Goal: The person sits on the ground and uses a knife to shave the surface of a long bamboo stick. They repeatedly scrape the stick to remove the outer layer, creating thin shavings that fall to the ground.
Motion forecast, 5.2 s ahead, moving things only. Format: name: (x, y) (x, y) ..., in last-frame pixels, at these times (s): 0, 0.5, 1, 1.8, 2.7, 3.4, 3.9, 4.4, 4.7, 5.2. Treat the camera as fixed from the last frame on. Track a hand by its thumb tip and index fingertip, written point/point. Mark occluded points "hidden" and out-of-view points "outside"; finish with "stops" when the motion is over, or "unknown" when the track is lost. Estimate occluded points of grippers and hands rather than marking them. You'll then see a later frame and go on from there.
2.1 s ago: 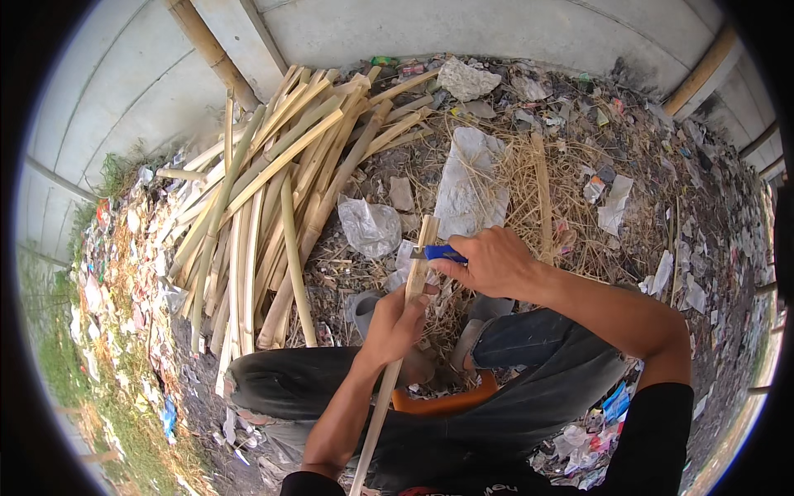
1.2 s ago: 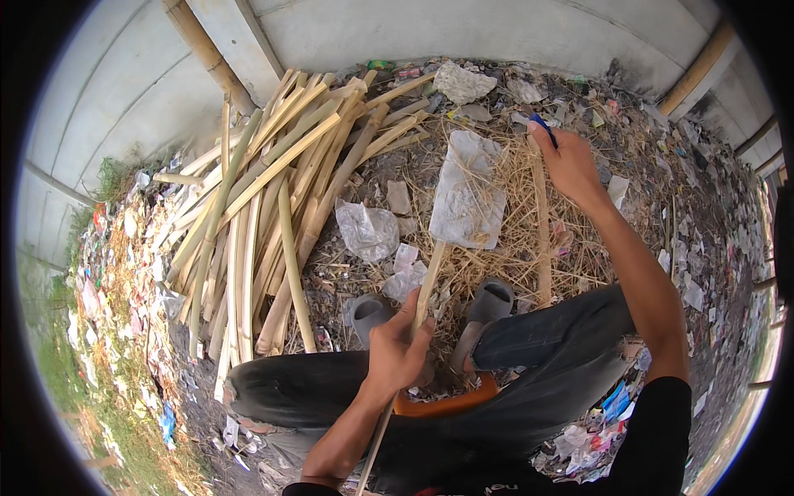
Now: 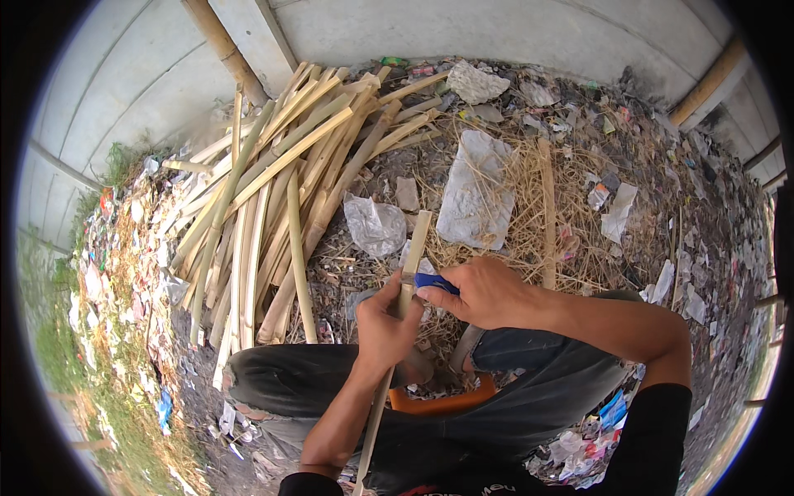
blue utility knife: (433, 283) (509, 176) (458, 231) (469, 215) (466, 213) (450, 256) (444, 269) (475, 204) (439, 285) (454, 234)
left hand: (416, 299)/(401, 271) (424, 312)/(420, 287) (430, 309)/(437, 284) (420, 307)/(424, 279) (421, 306)/(424, 280) (421, 309)/(425, 284) (419, 309)/(419, 282) (416, 313)/(421, 287) (420, 311)/(432, 298) (420, 303)/(432, 293)
right hand: (426, 294)/(455, 291) (498, 182)/(516, 201) (433, 247)/(445, 255) (451, 238)/(482, 244) (449, 237)/(482, 243) (443, 259)/(474, 259) (439, 280)/(468, 272) (452, 228)/(483, 240) (435, 294)/(463, 286) (444, 249)/(478, 244)

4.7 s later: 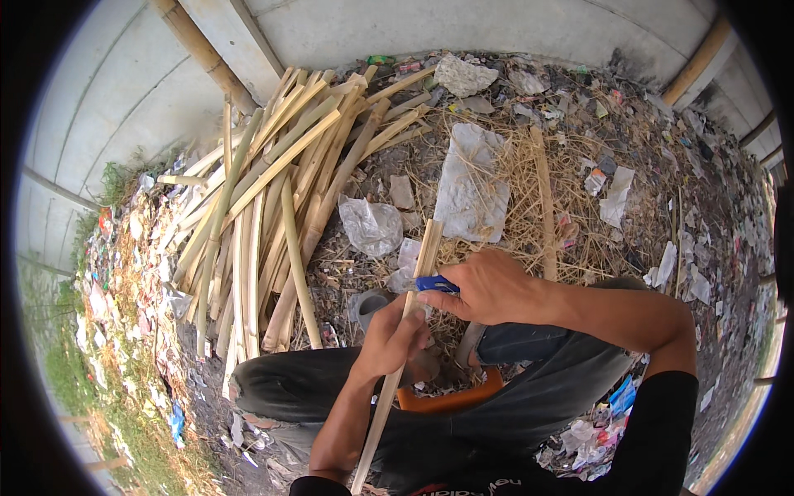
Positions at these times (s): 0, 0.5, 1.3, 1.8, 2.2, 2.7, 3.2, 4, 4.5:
blue utility knife: (434, 284) (445, 232) (436, 282) (510, 152) (440, 259) (439, 284) (442, 287) (435, 271) (485, 190)
left hand: (417, 310)/(429, 297) (417, 303)/(429, 292) (411, 300)/(426, 309) (429, 312)/(439, 325) (413, 301)/(429, 307) (423, 302)/(427, 309) (430, 307)/(437, 312) (417, 297)/(425, 299) (423, 304)/(433, 292)
right hand: (430, 293)/(458, 283) (436, 247)/(471, 239) (429, 294)/(462, 287) (493, 163)/(518, 185) (425, 285)/(443, 266) (437, 292)/(432, 272) (438, 288)/(444, 263) (429, 281)/(458, 271) (463, 201)/(488, 216)

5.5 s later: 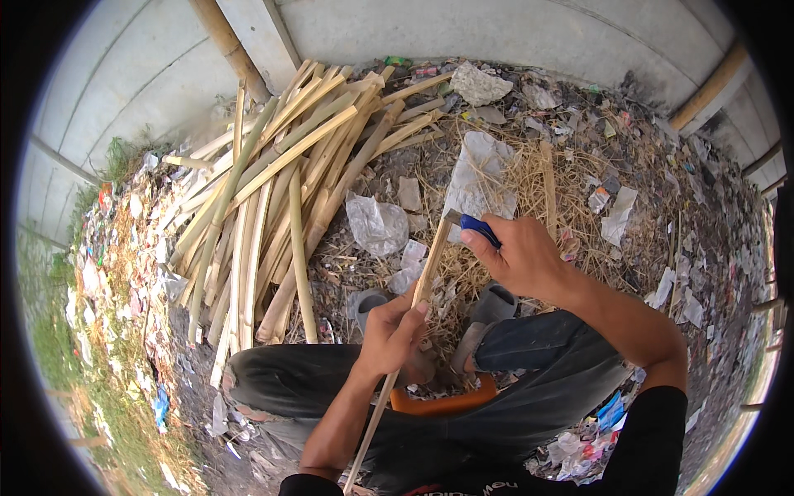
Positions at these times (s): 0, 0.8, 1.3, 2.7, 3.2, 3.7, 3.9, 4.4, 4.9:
long flat bamboo strip: (398, 355) (398, 359) (401, 355) (416, 342) stops
blue utility knife: (476, 227) (469, 227) (489, 219) (490, 209) (492, 205) (475, 238) (473, 242) (478, 243) (479, 251)
left hand: (423, 303)/(433, 286) (424, 303)/(433, 302) (429, 305)/(419, 276) (439, 317)/(426, 277) stops
right hand: (460, 248)/(486, 255) (449, 256)/(482, 257) (463, 232)/(474, 239) (477, 213)/(495, 230) (473, 213)/(492, 235) (461, 239)/(476, 260) (455, 248)/(479, 267) (457, 251)/(488, 267) (456, 257)/(491, 276)

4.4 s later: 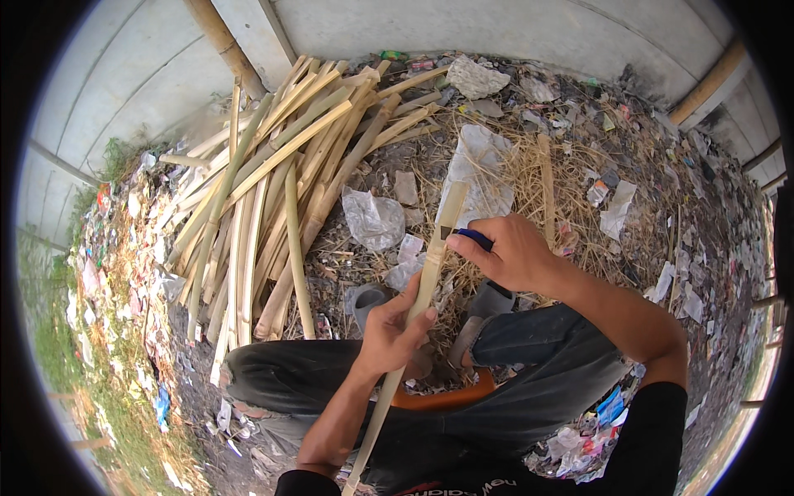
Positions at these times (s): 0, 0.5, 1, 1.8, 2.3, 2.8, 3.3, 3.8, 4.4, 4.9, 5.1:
long flat bamboo strip: (408, 336) (409, 336) (409, 336) (410, 338) (409, 338) (407, 339) (426, 308) (418, 306) (411, 303) (435, 303) (426, 298)
blue utility knife: (471, 237) (473, 245) (471, 247) (471, 251) (465, 258) (459, 268) (495, 198) (479, 209) (453, 260) (512, 168) (505, 182)
left hand: (433, 313)/(425, 273) (433, 314)/(425, 273) (433, 313)/(425, 272) (435, 314)/(427, 274) (434, 314)/(426, 275) (432, 314)/(422, 272) (440, 327)/(427, 275) (429, 320)/(418, 273) (427, 316)/(418, 273) (447, 325)/(435, 277) (441, 318)/(428, 273)
right hand: (450, 245)/(483, 261) (449, 251)/(486, 270) (448, 255)/(485, 273) (447, 260)/(489, 275) (442, 271)/(480, 282) (437, 284)/(470, 277) (474, 203)/(501, 224) (463, 219)/(488, 236) (440, 266)/(466, 267) (490, 164)/(518, 200) (483, 193)/(510, 204)

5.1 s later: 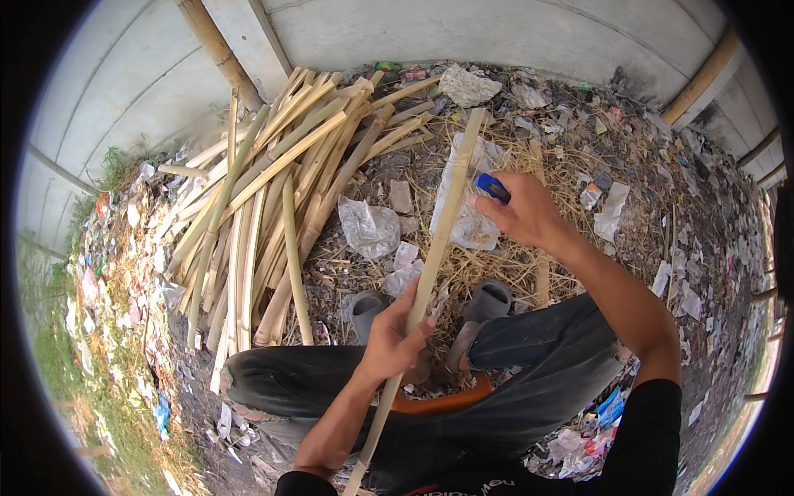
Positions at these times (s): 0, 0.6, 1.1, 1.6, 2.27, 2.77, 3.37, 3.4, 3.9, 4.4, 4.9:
long flat bamboo strip: (419, 303) (409, 298) (454, 262) (453, 262) (459, 261) (448, 262) (452, 265) (453, 264) (447, 258) (436, 253) (432, 251)
blue utility knife: (493, 187) (451, 245) (517, 161) (518, 170) (550, 128) (514, 167) (530, 143) (537, 134) (519, 147) (489, 183) (485, 197)
left hand: (434, 322)/(420, 278) (420, 317)/(411, 276) (448, 346)/(435, 289) (436, 333)/(428, 291) (438, 338)/(436, 293) (432, 337)/(430, 295) (430, 339)/(427, 296) (431, 339)/(429, 295) (427, 337)/(421, 296) (417, 343)/(417, 293) (415, 337)/(413, 288)
right hand: (471, 199)/(499, 209) (431, 261)/(462, 260) (503, 136)/(521, 180) (499, 173)/(519, 193) (533, 117)/(550, 149) (501, 157)/(522, 182) (518, 132)/(531, 160) (524, 126)/(536, 154) (499, 150)/(511, 176) (480, 172)/(495, 197) (471, 193)/(485, 219)

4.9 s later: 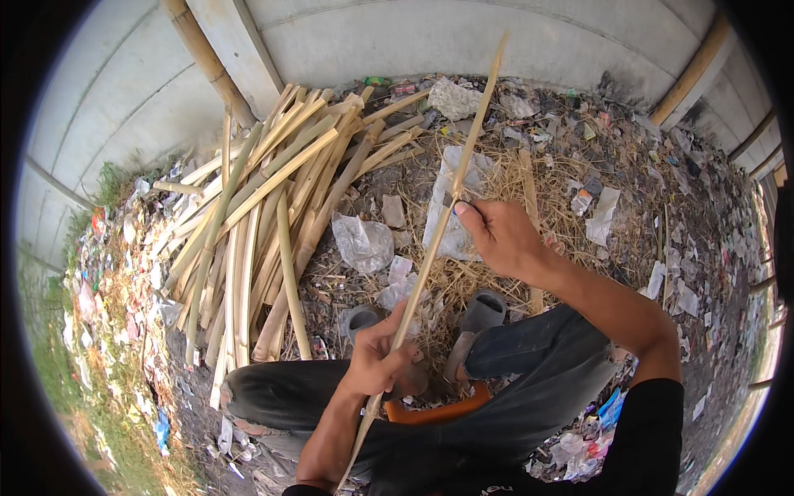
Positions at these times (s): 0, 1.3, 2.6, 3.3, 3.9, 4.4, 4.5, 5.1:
blue utility knife: (475, 210) (472, 223) (473, 243) (463, 246) (463, 247) (454, 273) stops
right hand: (461, 206)/(476, 231) (450, 229)/(488, 245) (448, 249)/(479, 272) (444, 254)/(482, 266) (440, 269)/(473, 264) (431, 280)/(466, 296) (433, 278)/(467, 295) (426, 278)/(469, 298)

